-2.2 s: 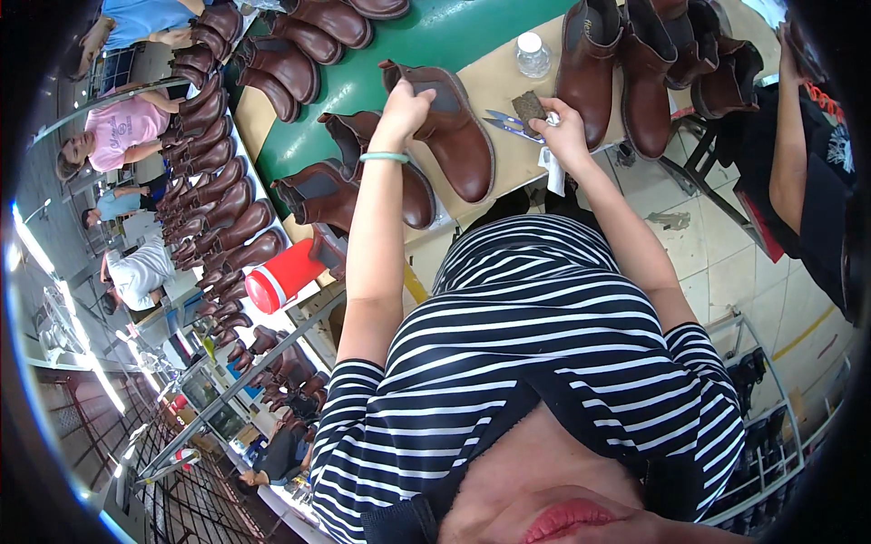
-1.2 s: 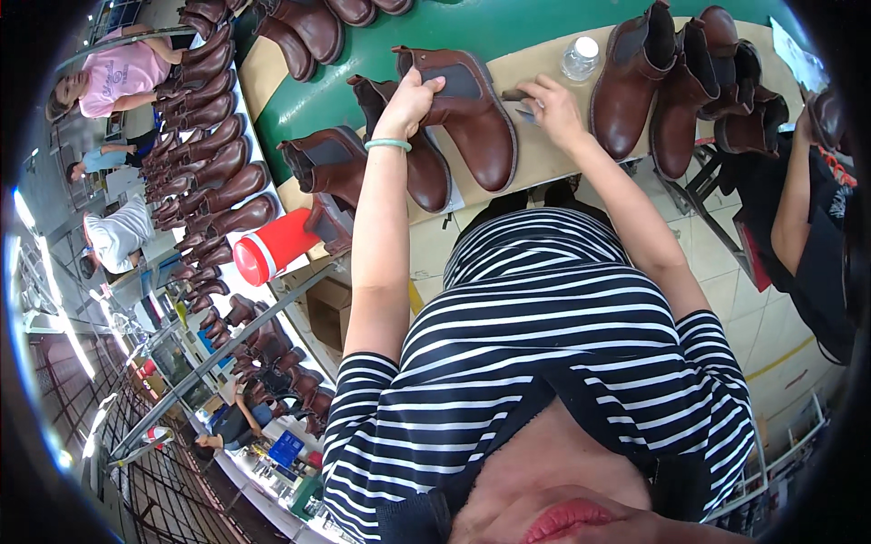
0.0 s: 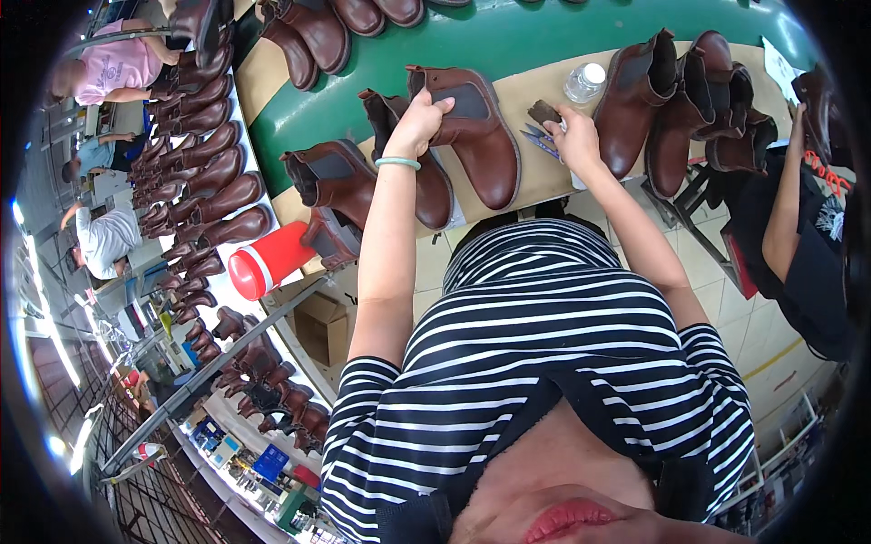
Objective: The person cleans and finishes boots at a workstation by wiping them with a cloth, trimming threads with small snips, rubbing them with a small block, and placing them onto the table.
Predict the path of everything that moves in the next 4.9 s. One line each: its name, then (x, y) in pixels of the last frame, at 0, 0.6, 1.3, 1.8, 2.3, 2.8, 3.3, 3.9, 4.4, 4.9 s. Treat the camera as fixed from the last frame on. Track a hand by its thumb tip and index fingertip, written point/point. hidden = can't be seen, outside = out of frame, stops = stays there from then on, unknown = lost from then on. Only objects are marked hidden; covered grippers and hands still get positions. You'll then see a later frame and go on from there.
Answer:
brown leather ankle boot: (474, 129) (462, 126) (507, 113) (477, 138) stops
white wiping cloth: (573, 171) (563, 176) (591, 193) (751, 193) (767, 150) hidden outside (250, 114) (242, 149) (244, 122)
pair of brown ankle boots: (735, 120) (735, 120) (735, 120) (735, 120) (742, 84) hidden (273, 22) (227, 125) (225, 149) (218, 122)
pair of brown ankle boots: (306, 41) (306, 41) (306, 41) (306, 41) (306, 41) (306, 41) (268, 69) (245, 82) (240, 87) (258, 79)
left hand: (455, 96)/(453, 84) (454, 132)/(449, 104) (526, 186)/(541, 159) (477, 116)/(449, 94) (396, 139)/(393, 119) (268, 99)/(251, 86) (271, 66)/(257, 56) (239, 83)/(220, 75) (233, 112)/(241, 106) (262, 71)/(249, 63)
right hand: (551, 124)/(552, 108) (539, 134)/(536, 101) (578, 160)/(548, 95) (741, 139)/(752, 116) (767, 107)/(779, 104) unknown

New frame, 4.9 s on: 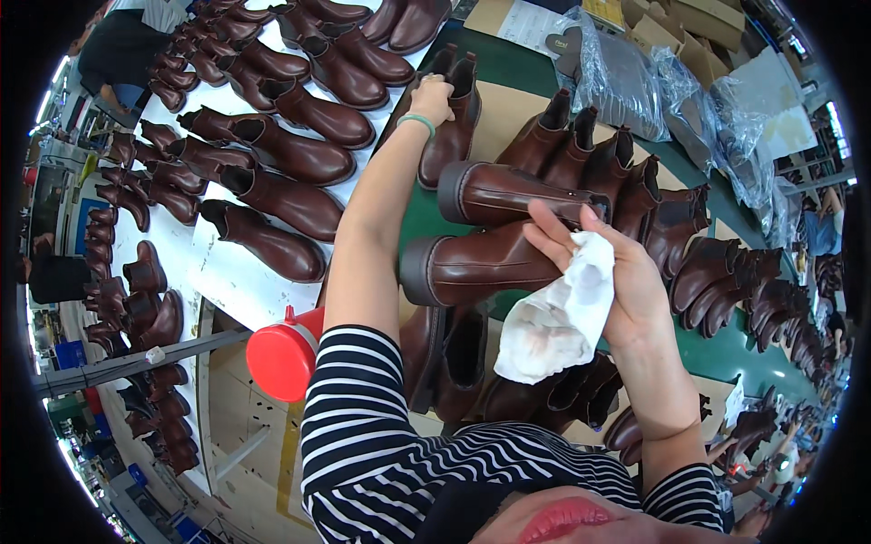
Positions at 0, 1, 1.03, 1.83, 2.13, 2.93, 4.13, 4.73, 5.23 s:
white wiping cloth: (558, 316) (475, 56) (480, 51) (578, 221) (594, 249) (545, 224) (516, 159) (659, 261) (690, 469)
pair of brown ankle boots: (497, 231) (460, 140) (462, 138) (482, 130) (482, 130) (482, 130) (459, 115) (474, 127) (507, 136)
pair of brown ankle boots: (444, 122) (246, 106) (248, 108) (352, 161) (215, 218) (238, 286) (267, 267) stops
left hand: (451, 118)/(450, 93) (221, 53)/(202, 37) (221, 61)/(203, 46) (331, 115)/(297, 90) (187, 137)/(147, 142) (226, 285)/(211, 290) (447, 86)/(441, 75) (462, 116)/(458, 76) (622, 302)/(642, 261)
right hand: (590, 209)/(555, 208) (495, 67)/(483, 57) (500, 66)/(487, 56) (539, 181)/(533, 179) (557, 212)/(551, 210) (508, 187)/(505, 178) (493, 114)/(502, 108) (664, 216)/(656, 203) (701, 463)/(709, 441)

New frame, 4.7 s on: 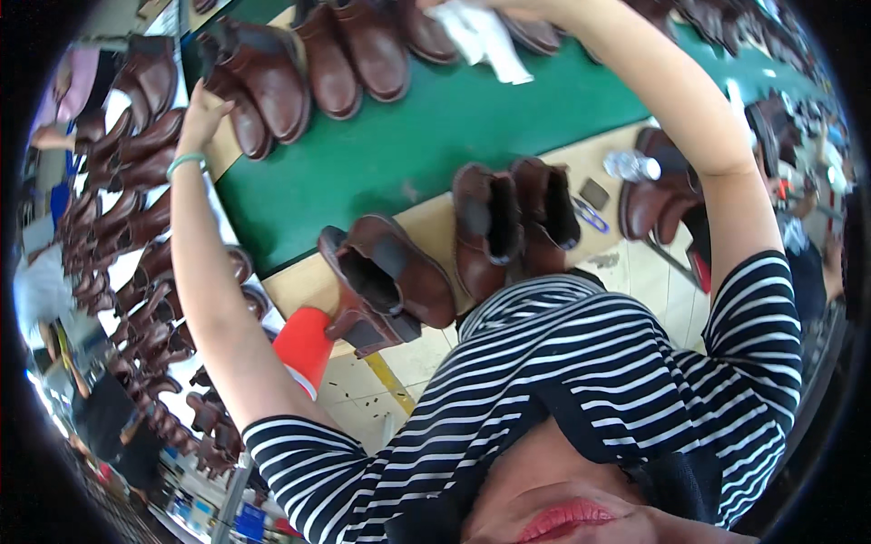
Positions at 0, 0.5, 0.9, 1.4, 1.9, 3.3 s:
white wiping cloth: (479, 38) (733, 242) (663, 270) (716, 245) (682, 212) (769, 172)
pair of brown ankle boots: (657, 197) (657, 197) (657, 197) (657, 197) (657, 197) (715, 168)
left hand: (233, 97)/(205, 75) (443, 132)/(434, 63) (558, 223)/(561, 229) (601, 241)/(599, 220) (612, 258)/(610, 239) (643, 232)/(663, 201)
right hand: outside (742, 231)/(736, 199) (666, 241)/(658, 240) (724, 209)/(720, 201) (669, 187)/(679, 175) (747, 141)/(757, 133)

